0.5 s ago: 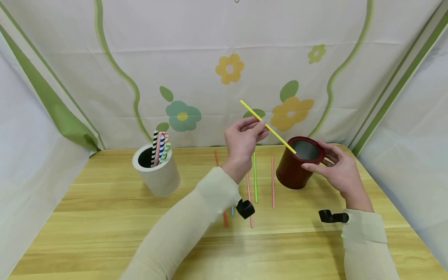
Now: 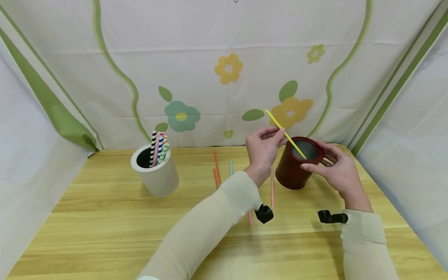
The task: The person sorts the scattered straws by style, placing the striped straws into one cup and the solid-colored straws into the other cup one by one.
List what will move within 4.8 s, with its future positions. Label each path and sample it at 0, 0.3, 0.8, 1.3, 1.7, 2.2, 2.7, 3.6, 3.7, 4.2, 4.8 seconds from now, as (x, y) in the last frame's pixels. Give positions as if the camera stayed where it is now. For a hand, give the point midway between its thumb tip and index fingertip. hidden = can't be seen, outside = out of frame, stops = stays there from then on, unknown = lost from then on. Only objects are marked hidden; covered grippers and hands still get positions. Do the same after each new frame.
yellow straw: (286, 135) (290, 140) (291, 140) (295, 140) (310, 145) stops
orange straw: (217, 181) (217, 181) (217, 181) (217, 181) (217, 181) (217, 181) (217, 181) (217, 181) (217, 181) (217, 181) (215, 200)
left hand: (286, 128) (292, 137) (295, 139) (295, 139) (290, 141) (265, 145) (242, 155) (210, 170) (211, 171) (216, 175) (215, 175)

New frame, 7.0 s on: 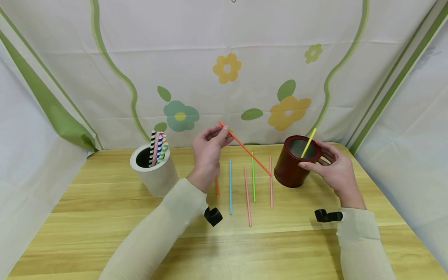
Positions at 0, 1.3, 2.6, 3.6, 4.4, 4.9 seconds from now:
orange straw: (245, 148) (274, 133) (294, 146) (290, 146) stops
left hand: (227, 126) (261, 116) (297, 146) (287, 146) (239, 158) (215, 162)

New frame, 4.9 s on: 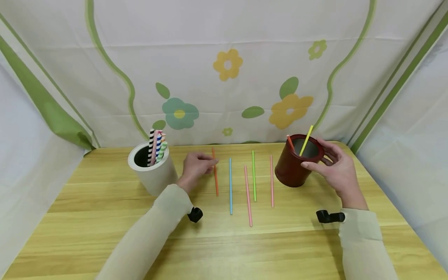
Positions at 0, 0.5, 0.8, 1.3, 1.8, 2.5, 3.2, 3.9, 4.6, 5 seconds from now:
orange straw: (216, 173) (216, 171) (216, 172) (217, 172) (217, 172) (220, 165) (234, 148) (248, 133) (263, 124) (275, 128)
left hand: (215, 161) (216, 162) (214, 164) (213, 165) (214, 163) (216, 151) (229, 138) (243, 125) (263, 118) (274, 122)

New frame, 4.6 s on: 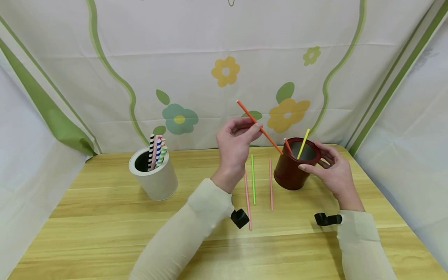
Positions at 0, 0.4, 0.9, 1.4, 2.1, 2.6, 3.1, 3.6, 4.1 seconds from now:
orange straw: (260, 128) (272, 131) (287, 144) (290, 147) stops
left hand: (259, 122) (271, 126) (278, 135) (274, 141) (245, 160) (230, 176) (231, 177) (230, 178) (227, 179)

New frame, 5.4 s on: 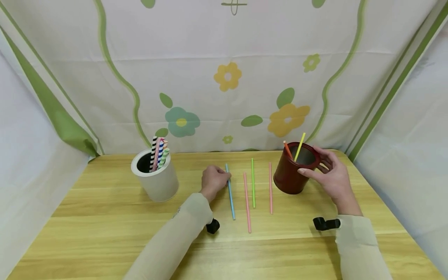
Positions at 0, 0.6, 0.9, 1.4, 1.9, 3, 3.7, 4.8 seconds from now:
blue straw: (230, 191) (228, 188) (229, 186) (231, 165) (239, 151) (271, 135) (282, 143) (285, 145)
left hand: (229, 178) (226, 173) (225, 169) (225, 153) (232, 141) (265, 127) (281, 139) (287, 145)

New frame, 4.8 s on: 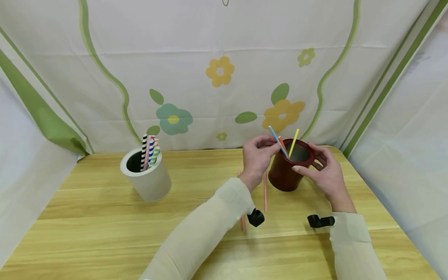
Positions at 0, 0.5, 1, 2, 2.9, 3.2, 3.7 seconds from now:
left hand: (282, 142) (285, 145) (284, 146) (284, 147) (243, 165) (237, 175) (240, 181)

